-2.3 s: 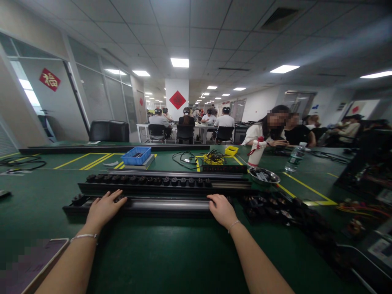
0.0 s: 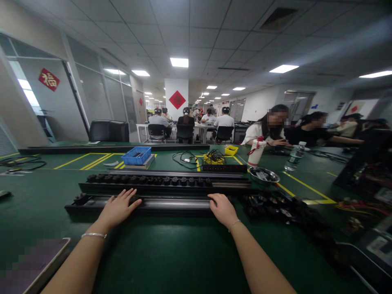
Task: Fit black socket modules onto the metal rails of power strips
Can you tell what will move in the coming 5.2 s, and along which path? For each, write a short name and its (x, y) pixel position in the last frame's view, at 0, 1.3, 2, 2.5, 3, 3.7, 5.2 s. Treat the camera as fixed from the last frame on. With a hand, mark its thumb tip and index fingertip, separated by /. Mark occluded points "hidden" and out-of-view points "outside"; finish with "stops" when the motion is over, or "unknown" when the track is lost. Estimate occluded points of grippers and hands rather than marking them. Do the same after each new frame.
black socket module: (135, 199) (152, 202) (162, 202) (168, 202) (174, 202) (178, 201) (190, 202)
left hand: (139, 201)/(135, 190) (156, 207)/(151, 192) (168, 211)/(161, 193) (173, 212)/(166, 194) (177, 215)/(171, 197) (176, 222)/(175, 199) (182, 222)/(188, 205)

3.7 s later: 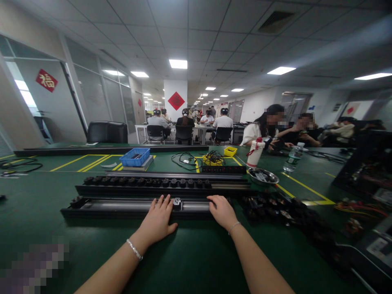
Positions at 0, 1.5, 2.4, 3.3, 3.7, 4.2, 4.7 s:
black socket module: (177, 203) (190, 205) (195, 205) (195, 204) (199, 205) (203, 204) (203, 204)
left hand: (175, 225)/(175, 201) (182, 225)/(187, 207) (182, 224)/(190, 206) (191, 224)/(192, 209) (190, 224)/(195, 208) (191, 224)/(197, 206) (198, 222)/(200, 209)

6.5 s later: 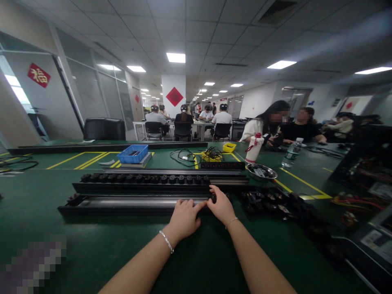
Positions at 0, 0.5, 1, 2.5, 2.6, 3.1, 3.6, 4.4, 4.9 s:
black socket module: (213, 198) (216, 195) (219, 195) (226, 196) (230, 197) hidden hidden hidden hidden
left hand: (199, 219)/(206, 203) (198, 218)/(206, 203) (198, 217)/(205, 203) (197, 217)/(205, 204) (197, 215)/(205, 203) (196, 216)/(202, 205) (137, 185)/(135, 180) (108, 193)/(89, 192) (98, 193)/(76, 194)
right hand: (211, 200)/(209, 187) (215, 200)/(213, 185) (217, 200)/(214, 188) (225, 199)/(224, 198) (229, 198)/(227, 198) (246, 191)/(245, 183) (231, 193)/(225, 188) (208, 200)/(203, 195) (212, 202)/(205, 195)

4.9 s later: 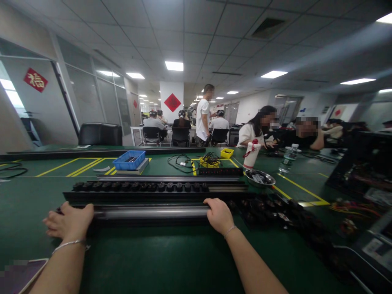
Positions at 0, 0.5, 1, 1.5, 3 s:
black socket module: (64, 209) (74, 206) (82, 206) (86, 207) (92, 209)
left hand: (91, 202)/(67, 203) (90, 204)/(61, 210) (93, 205)/(66, 209) (96, 206)/(80, 208) (101, 209)/(92, 204)

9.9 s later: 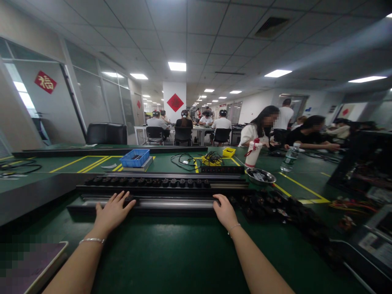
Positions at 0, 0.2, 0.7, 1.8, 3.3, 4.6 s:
black socket module: (130, 200) (133, 200) (135, 200) (141, 200) (146, 201) (149, 201)
left hand: (132, 202)/(129, 193) (135, 203)/(133, 193) (136, 203)/(134, 192) (141, 203)/(139, 192) (146, 204)/(144, 192) (149, 204)/(146, 193)

